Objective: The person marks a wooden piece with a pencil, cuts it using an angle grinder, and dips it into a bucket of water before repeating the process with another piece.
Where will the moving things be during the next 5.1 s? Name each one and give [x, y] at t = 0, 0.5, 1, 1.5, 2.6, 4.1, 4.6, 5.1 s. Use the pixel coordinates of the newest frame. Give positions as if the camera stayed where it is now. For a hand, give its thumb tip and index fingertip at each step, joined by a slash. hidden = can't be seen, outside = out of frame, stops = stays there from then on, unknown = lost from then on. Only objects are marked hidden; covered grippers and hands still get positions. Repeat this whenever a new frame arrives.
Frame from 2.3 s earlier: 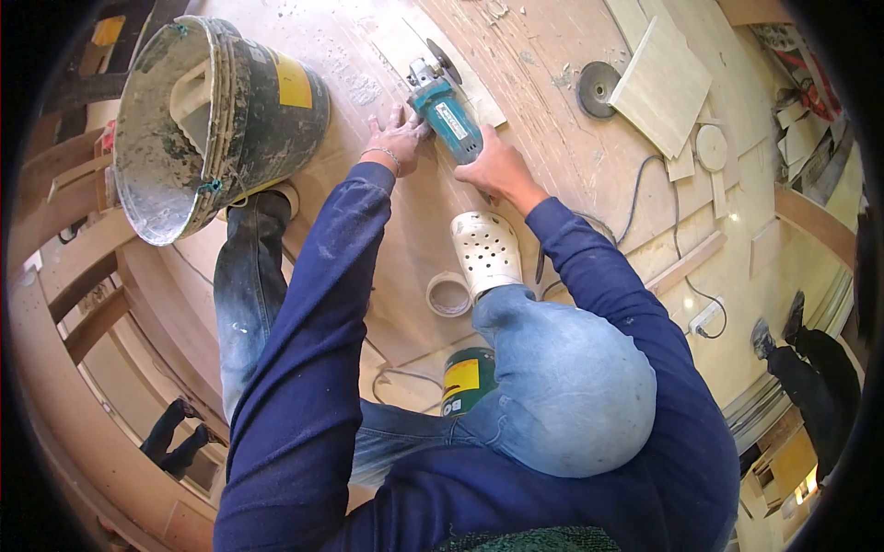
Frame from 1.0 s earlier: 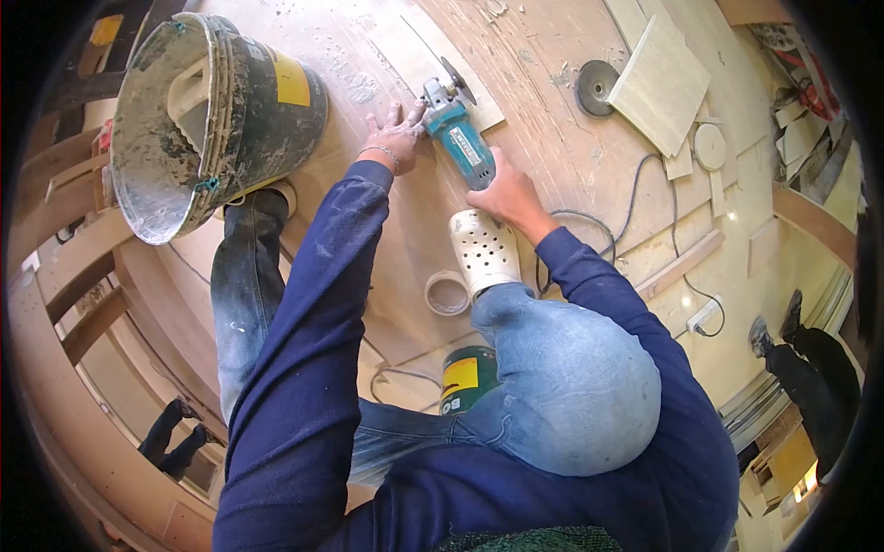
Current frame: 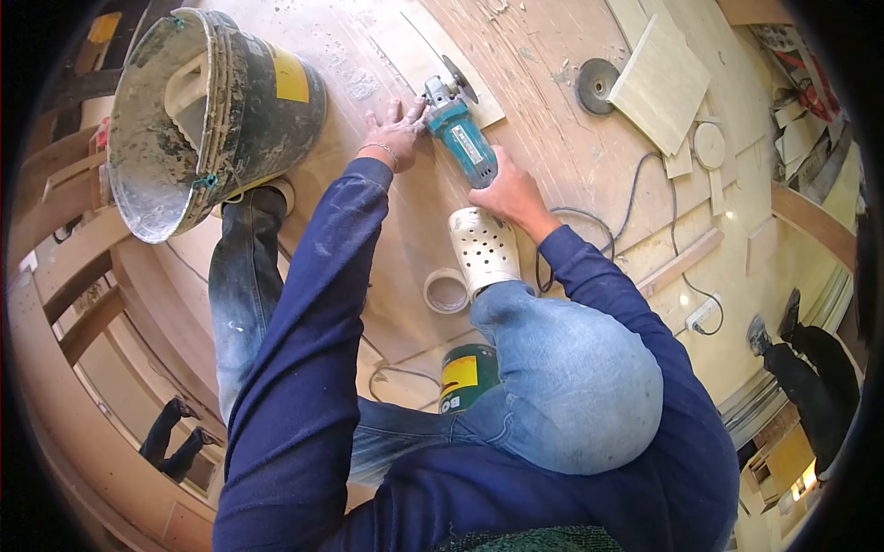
teal angle grinder: [460, 132] [460, 133] [461, 136] [461, 136] [566, 138] [457, 99] stops
pale rectangular tile strip: [421, 55] [421, 55] [421, 55] [421, 55] [441, 83] [412, 95] stops
right hand: [477, 191]/[496, 149] [477, 191]/[497, 149] [481, 197]/[500, 153] [482, 197]/[502, 153] [547, 200]/[570, 174] [475, 154]/[493, 113] stops

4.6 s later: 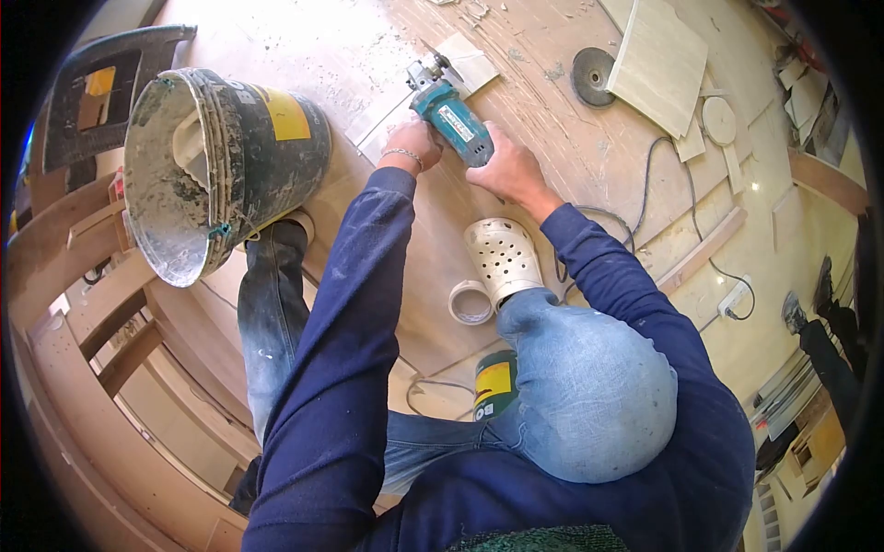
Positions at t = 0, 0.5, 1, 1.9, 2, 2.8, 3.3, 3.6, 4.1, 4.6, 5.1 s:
teal angle grinder: [449, 115] [448, 113] [450, 115] [449, 112] [451, 113] [455, 117] [472, 136] [467, 130] [452, 114] [462, 125] [457, 120]
left hand: [436, 143]/[426, 138] [434, 145]/[427, 138] [429, 153]/[420, 121] [432, 150]/[433, 122] [433, 149]/[434, 122] [421, 158]/[425, 121] [425, 158]/[432, 123] stops
right hand: [476, 167]/[489, 121] [474, 169]/[489, 124] [478, 171]/[492, 129] [474, 170]/[490, 132] [475, 168]/[491, 130] [479, 173]/[493, 134] [496, 192]/[507, 150] [492, 188]/[504, 143] [478, 171]/[494, 132] [487, 184]/[501, 144] [480, 177]/[494, 137]

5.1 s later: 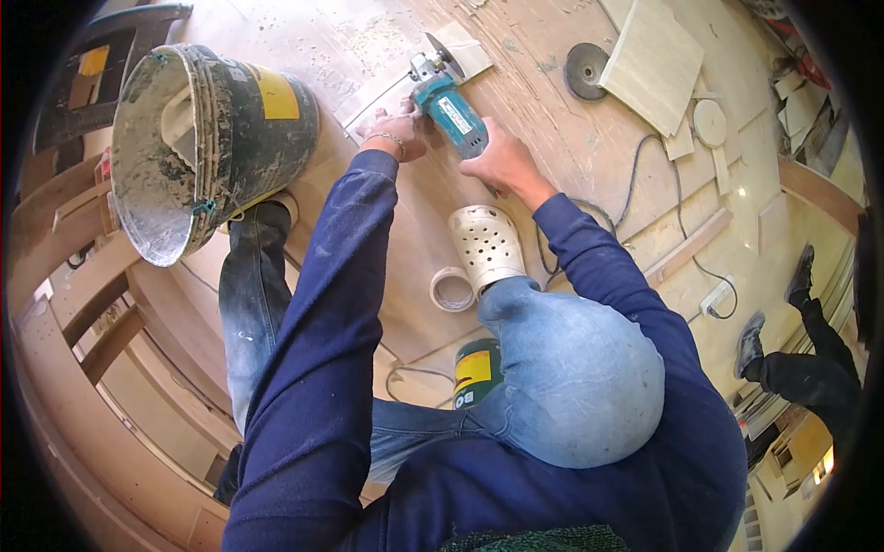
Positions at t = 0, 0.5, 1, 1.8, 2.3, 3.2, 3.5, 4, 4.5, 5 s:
teal angle grinder: [447, 106] [450, 110] [457, 119] [452, 113] [464, 127] [501, 125] [528, 128] [526, 138] [522, 160] [522, 160]
left hand: [412, 144]/[425, 109] [411, 146]/[421, 108] [413, 142]/[422, 108] [413, 147]/[423, 111] [416, 145]/[421, 106] [530, 235]/[509, 186] [390, 139]/[345, 141] [387, 131]/[351, 136] [389, 133]/[347, 138] [394, 130]/[360, 128]
right hand: [467, 163]/[483, 124] [470, 168]/[488, 127] [475, 176]/[490, 136] [471, 171]/[486, 134] [482, 187]/[496, 147] [515, 181]/[524, 157] [553, 179]/[580, 144] [547, 188]/[584, 155] [759, 278]/[796, 240] [488, 335]/[581, 179]

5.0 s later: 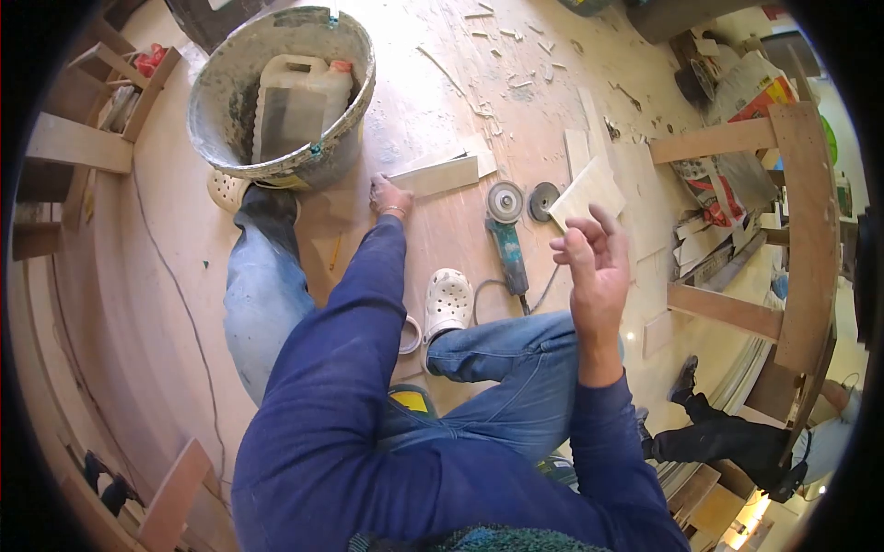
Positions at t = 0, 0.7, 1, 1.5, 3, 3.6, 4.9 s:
pale rectangular tile strip: [434, 177] [449, 207] [442, 262] [400, 304] [412, 206] [333, 130] [217, 71]
yellow pencil: [336, 253] [336, 253] [336, 253] [336, 253] [336, 253] hidden [391, 213]
left hand: [408, 193]/[383, 180] [427, 225]/[410, 224] [386, 337]/[351, 326] [290, 494]/[243, 435] [246, 277]/[275, 223] [250, 149]/[296, 122] [182, 65]/[211, 56]
right hand: [570, 237]/[591, 207] [557, 210]/[566, 193] [566, 242]/[564, 193] [516, 306]/[507, 267] [493, 322]/[510, 307] [415, 234]/[431, 196] [383, 219]/[387, 218]

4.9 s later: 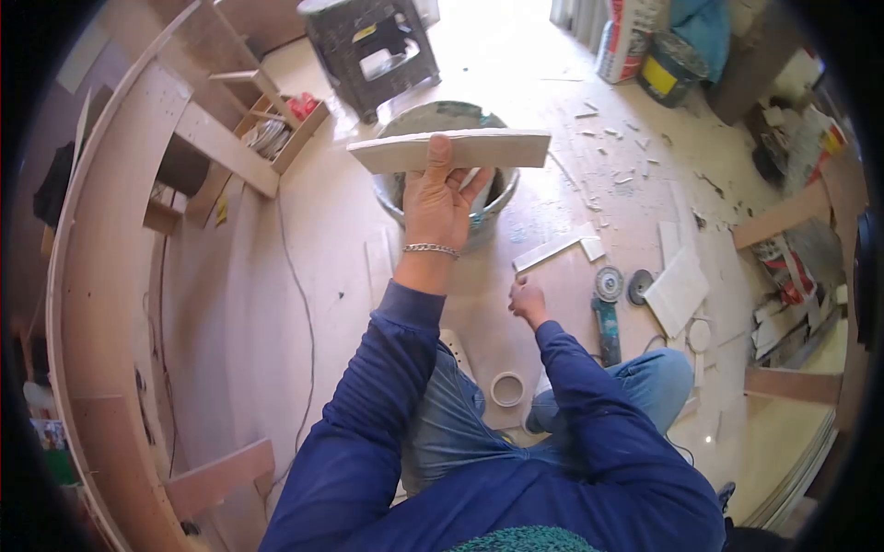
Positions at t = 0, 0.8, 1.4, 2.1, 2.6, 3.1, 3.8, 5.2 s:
pale rectangular tile strip: [450, 149] [642, 355] [646, 392] [642, 390] [644, 391] stops
yellow pencil: [518, 283] [731, 411] [731, 379] [728, 379] [727, 379] [727, 379] [728, 379] [678, 440]
left hand: [440, 139]/[444, 137] [633, 376]/[640, 354] [630, 411]/[646, 378] [622, 405]/[648, 383] unknown
right hand: [512, 285]/[515, 285] [728, 402]/[732, 399] [729, 366]/[717, 358] [727, 367]/[715, 360] [726, 367]/[715, 359] [727, 367]/[715, 361] [727, 367]/[715, 360] [680, 433]/[669, 427]

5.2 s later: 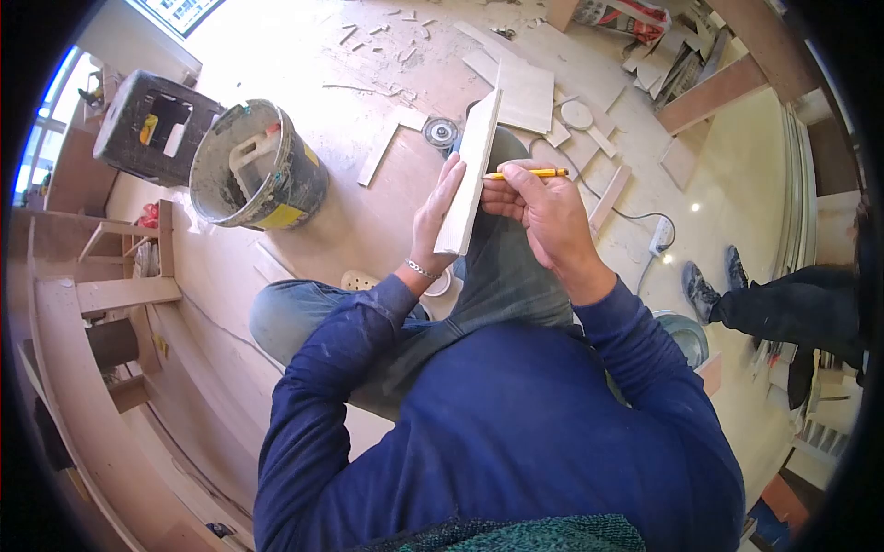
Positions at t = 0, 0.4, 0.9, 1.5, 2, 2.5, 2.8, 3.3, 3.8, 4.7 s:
pale rectangular tile strip: [470, 171] [470, 175] [472, 179] [400, 137] [246, 170] [261, 166] [308, 130] [307, 106] [269, 135] [254, 131]
yellow pencil: [526, 174] [523, 214] [497, 267] [476, 216] [402, 204] [402, 255] stops
dirty dark bucket with yellow label: [258, 167] [258, 167] [258, 167] [258, 167] [258, 167] [258, 167] [258, 171] [258, 186] [277, 208] [266, 199]
left hand: [469, 202]/[460, 159] [476, 213]/[460, 163] [475, 213]/[464, 167] [407, 162]/[402, 142] [203, 174]/[219, 146] [226, 155]/[249, 156] [232, 196]/[242, 210] [269, 207]/[268, 230] [302, 233]/[309, 241] [251, 135]/[267, 140]
right hand: [513, 165]/[500, 171] [507, 210]/[493, 214] [482, 270]/[469, 275] [457, 217]/[450, 228] [390, 220]/[405, 213] [281, 177]/[292, 179] [325, 140]/[334, 143] [320, 119]/[332, 123] [284, 145]/[293, 143] [258, 138]/[269, 129]

